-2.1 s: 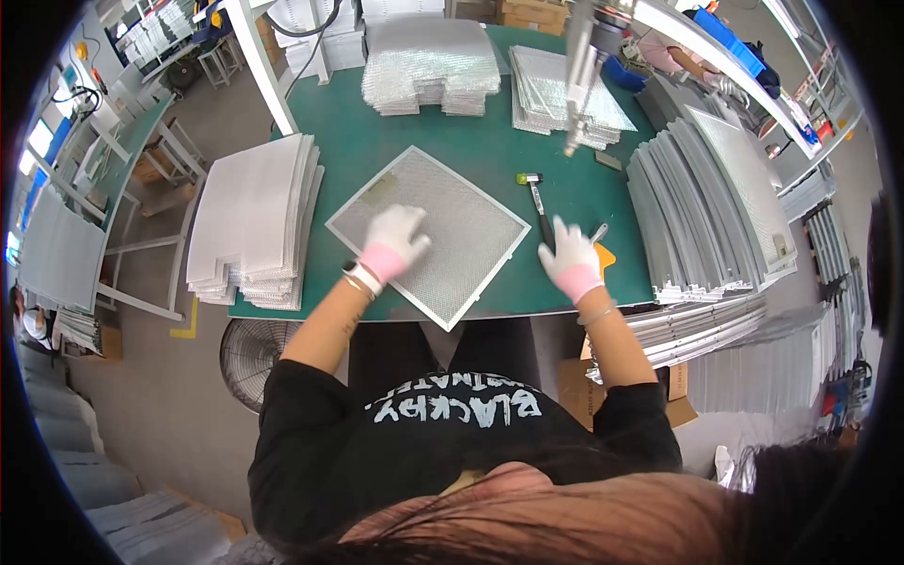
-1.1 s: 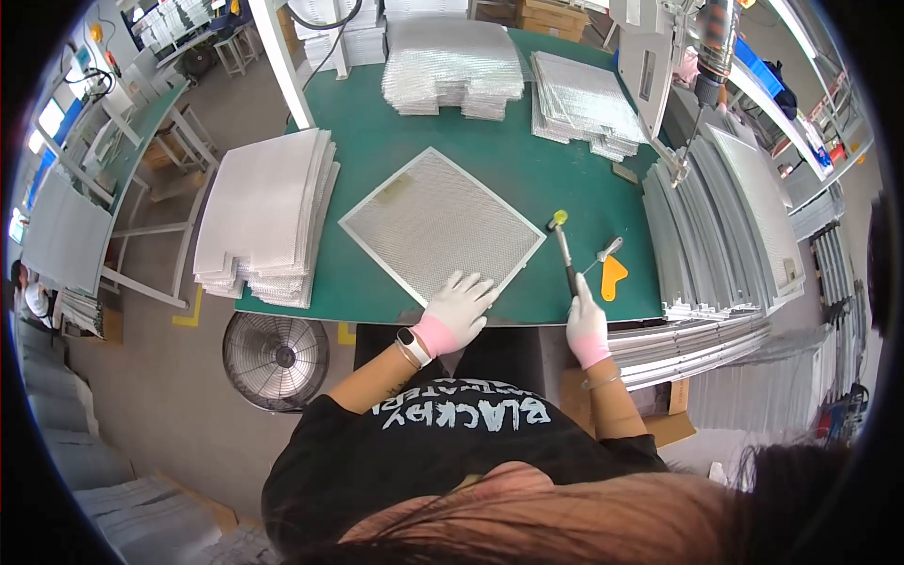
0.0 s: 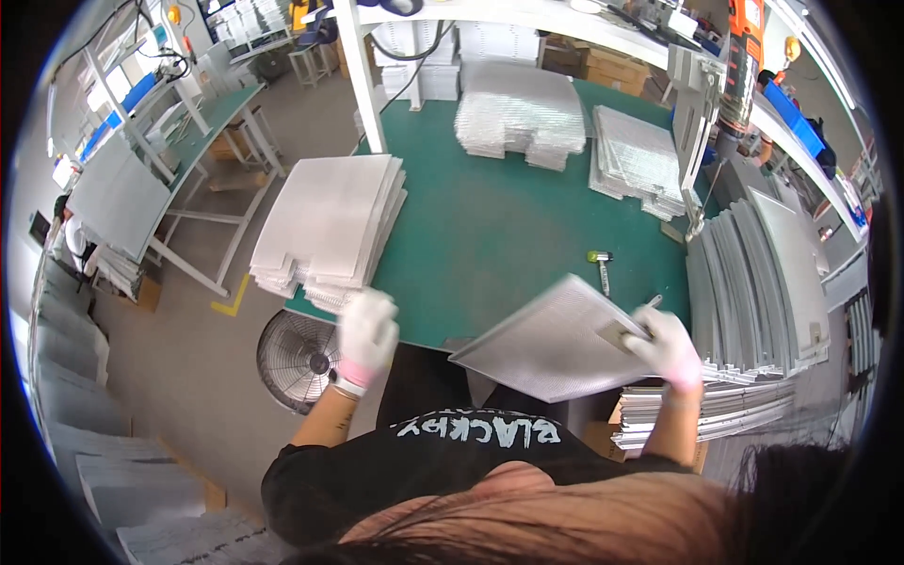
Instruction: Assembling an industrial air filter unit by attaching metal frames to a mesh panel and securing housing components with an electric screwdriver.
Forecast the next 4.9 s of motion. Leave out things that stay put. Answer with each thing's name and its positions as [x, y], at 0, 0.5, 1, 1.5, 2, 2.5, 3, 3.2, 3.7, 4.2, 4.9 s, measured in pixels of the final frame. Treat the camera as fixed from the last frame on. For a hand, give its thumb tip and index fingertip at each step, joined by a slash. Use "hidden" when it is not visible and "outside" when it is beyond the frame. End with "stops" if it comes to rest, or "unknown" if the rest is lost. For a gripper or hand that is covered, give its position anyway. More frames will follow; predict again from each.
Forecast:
framed mesh filter panel: [558, 343] [827, 259] [789, 265] stops
fine gray notched mesh sheet: [323, 219] [319, 219] [320, 214] [493, 263] [490, 267] [502, 266] [498, 262] hidden hidden hidden hidden
shiny notched mesh sheet: [520, 105] [520, 105] [520, 105] [520, 105] [517, 100] [533, 116] [498, 258] [499, 261] [497, 268] [498, 268] [509, 265]
left hand: [396, 325]/[393, 311] [342, 268]/[310, 253] [266, 229]/[268, 226] [505, 360]/[486, 336] [489, 318]/[481, 280] [470, 288]/[465, 265] [451, 305]/[428, 275] [452, 303]/[427, 272] [453, 309]/[427, 278] [453, 311]/[426, 280] [455, 306]/[455, 272]
right hand: [632, 340]/[638, 331] [838, 362]/[838, 345] [823, 348]/[829, 351] [536, 306]/[543, 283] [569, 122]/[579, 107] [611, 154]/[618, 131] [552, 315]/[561, 291] [551, 315]/[558, 293] [550, 318]/[558, 297] [547, 322]/[556, 301] [641, 179]/[659, 180]

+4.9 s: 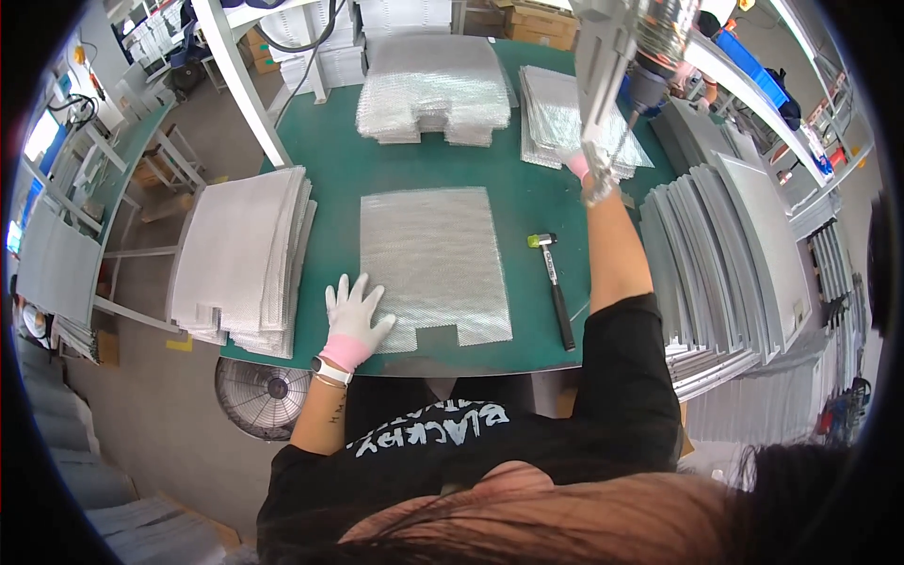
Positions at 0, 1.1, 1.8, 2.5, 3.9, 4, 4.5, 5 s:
coarse silver notched mesh sheet: [568, 113] [387, 257] [421, 268] [429, 266] [426, 303] stops
small gray latch plate: [607, 193] [607, 193] [607, 193] [614, 195] [445, 387] stops
left hand: [384, 323]/[375, 287] [364, 314]/[346, 282] [392, 312]/[361, 280] [387, 321]/[375, 280] [414, 381]/[428, 384] [423, 384]/[436, 390] [431, 385]/[441, 393] [443, 363]/[449, 342]
right hand: [564, 140]/[585, 138] [481, 333]/[515, 275] [486, 303]/[504, 263] [586, 198]/[590, 181] [455, 384]/[443, 384] [452, 386]/[443, 389] [472, 370]/[466, 383] [448, 388]/[437, 396]

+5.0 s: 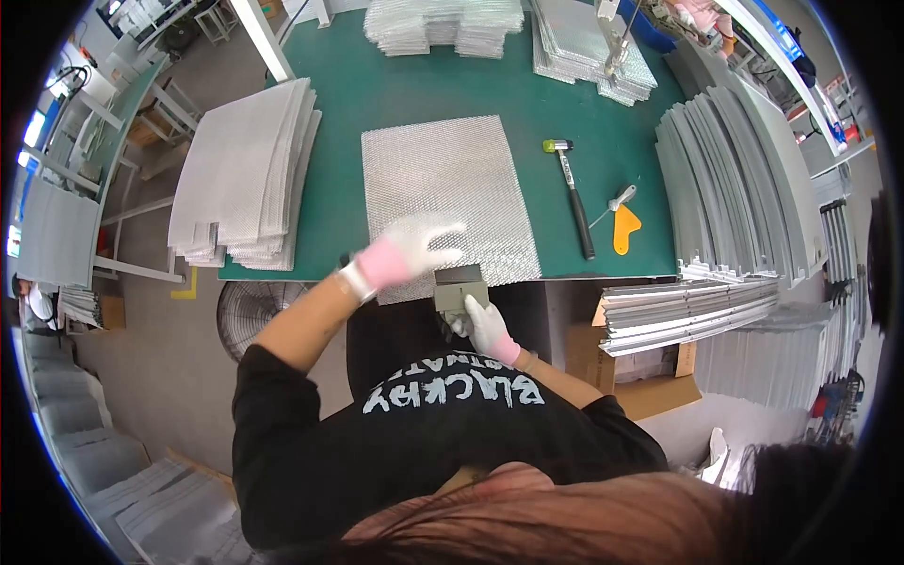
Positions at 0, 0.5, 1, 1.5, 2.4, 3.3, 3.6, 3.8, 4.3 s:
coarse silver notched mesh sheet: [448, 201] [448, 221] [456, 232] [448, 172] [444, 176] [444, 176] [433, 197] [437, 196] [430, 132]
small gray latch plate: [459, 298] [488, 301] [501, 314] [471, 238] [456, 238] [456, 238] [416, 268] [412, 265] [422, 191]
bendable aluminum frame strip: hidden hidden hidden [669, 300] [478, 302] [489, 378] [516, 327] [518, 338] [517, 324]
left hand: [459, 268]/[465, 248] [484, 283]/[490, 242] [486, 300]/[496, 267] [465, 229]/[483, 207] [361, 302]/[388, 281] [377, 284]/[377, 271] [458, 302]/[468, 290] [479, 269]/[499, 265] [488, 178]/[506, 176]
right hand: [461, 302]/[449, 312] [502, 288]/[487, 292] [500, 297]/[497, 296] [590, 299]/[590, 293] [603, 295]/[592, 289] [584, 159]/[574, 168] [518, 238]/[510, 239] [526, 280]/[541, 246] [513, 240]/[513, 208]

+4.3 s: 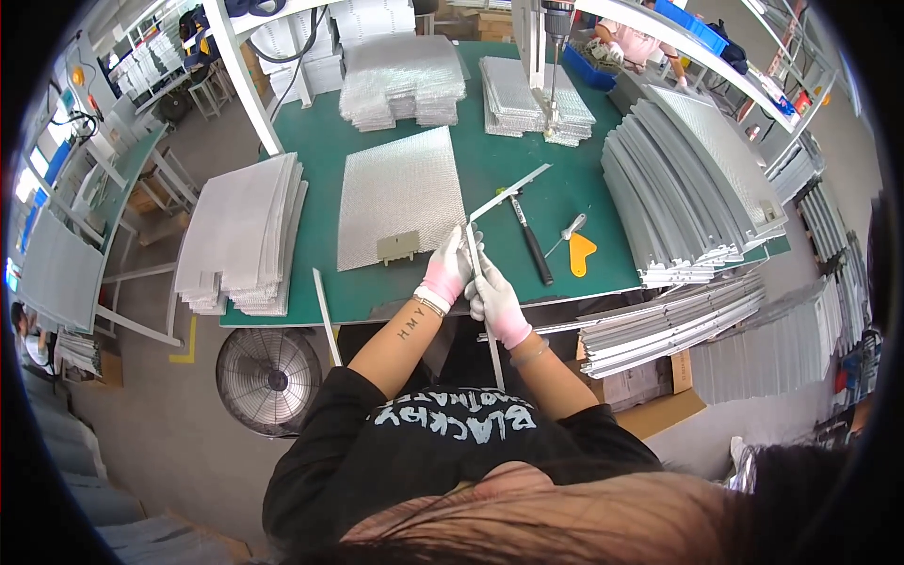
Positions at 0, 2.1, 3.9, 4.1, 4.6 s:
coarse silver notched mesh sheet: [403, 195] [443, 210] [423, 52] [434, 52] [428, 182]
small gray latch plate: [398, 246] [457, 268] [427, 182] [432, 180] [430, 259]
bendable aluminum frame strip: [493, 353] [531, 353] [426, 286] [428, 281] [431, 280]
left hand: [454, 228]/[470, 226] [378, 269]/[372, 232] [330, 177]/[323, 152] [337, 180]/[332, 165] [362, 251]/[360, 228]
right hand: [479, 277]/[477, 250] [516, 261]/[528, 230] [522, 165]/[531, 184] [524, 165]/[534, 183] [500, 237]/[499, 218]

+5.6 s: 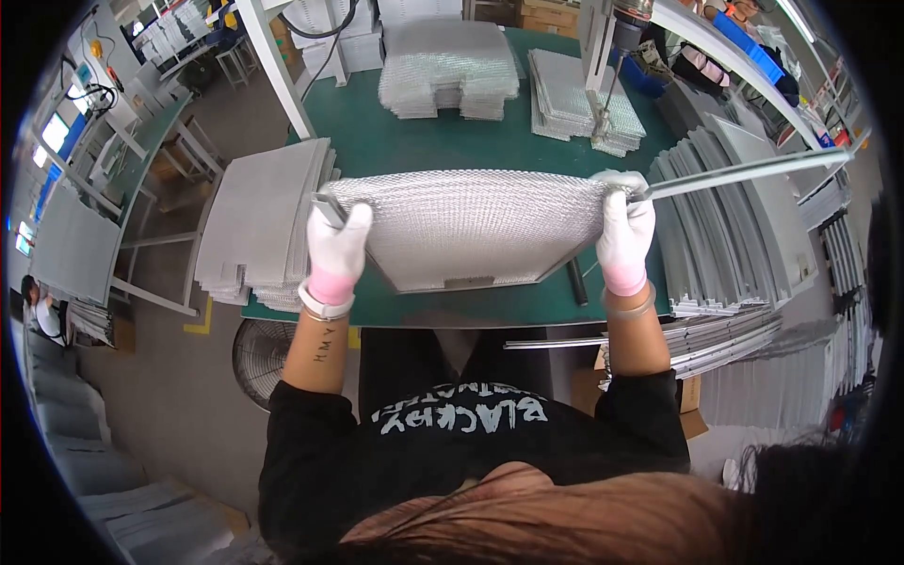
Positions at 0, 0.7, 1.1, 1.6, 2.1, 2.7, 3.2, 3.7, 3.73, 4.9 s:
coarse silver notched mesh sheet: [473, 226] [477, 216] [476, 210] [475, 206] [469, 211] [470, 219] [471, 213] [473, 216] stops
left hand: [366, 205]/[357, 191] [376, 261]/[378, 238] [377, 234]/[378, 220] [364, 193]/[367, 172] [346, 156]/[354, 150] [360, 192]/[360, 182] [355, 182]/[355, 161] [347, 170]/[353, 178] [347, 171]/[352, 178] [368, 187]/[366, 178]
right hand: [606, 189]/[600, 180] [593, 195]/[589, 179] [591, 193]/[591, 174] [588, 190]/[588, 168] [572, 190]/[572, 168] [601, 176]/[594, 167] [594, 183]/[593, 165] [604, 183]/[595, 171] [601, 185]/[593, 172] [602, 181]/[600, 180]

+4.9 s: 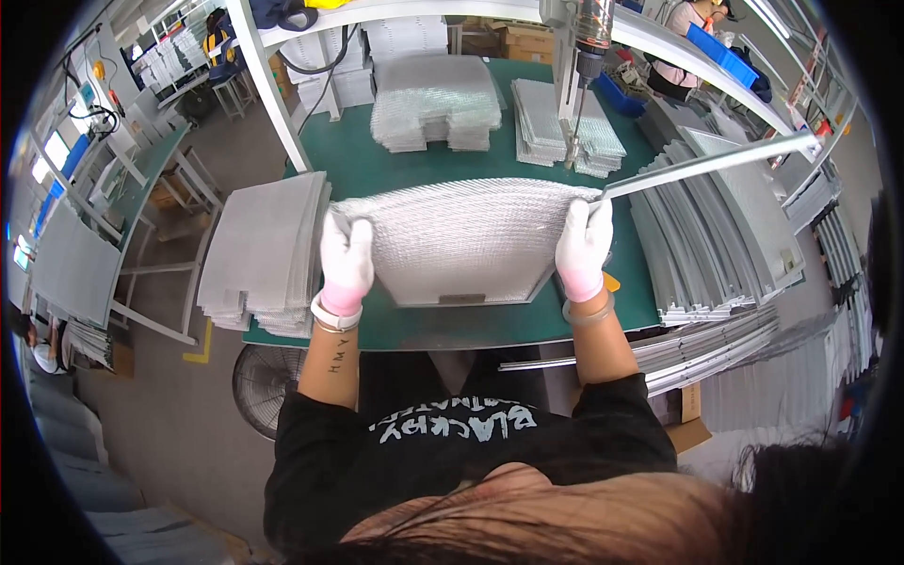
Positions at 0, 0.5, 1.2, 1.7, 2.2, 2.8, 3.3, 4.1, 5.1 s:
coarse silver notched mesh sheet: [463, 243] [472, 259] [466, 251] [469, 244] [468, 256] [455, 266] [449, 267] stops
small gray latch plate: [460, 299] [464, 298] [461, 302] [458, 303] [457, 306] [455, 310] [447, 314] stops
bendable aluminum frame strip: [460, 305] [464, 302] [461, 306] [459, 309] [458, 312] [455, 315] [448, 320] stops
left hand: [363, 217]/[362, 209] [365, 247]/[366, 234] [366, 237]/[355, 228] [385, 228]/[369, 205] [383, 238]/[372, 214] [381, 233]/[376, 218] [389, 225]/[337, 205] [367, 216]/[347, 192] [365, 216]/[355, 199]
right hand: [579, 201]/[578, 200] [580, 238]/[578, 231] [585, 233]/[582, 208] [572, 227]/[655, 195] [580, 241]/[582, 221] [520, 237]/[508, 227] [483, 233]/[428, 207] [477, 226]/[421, 200] [479, 224]/[427, 204]

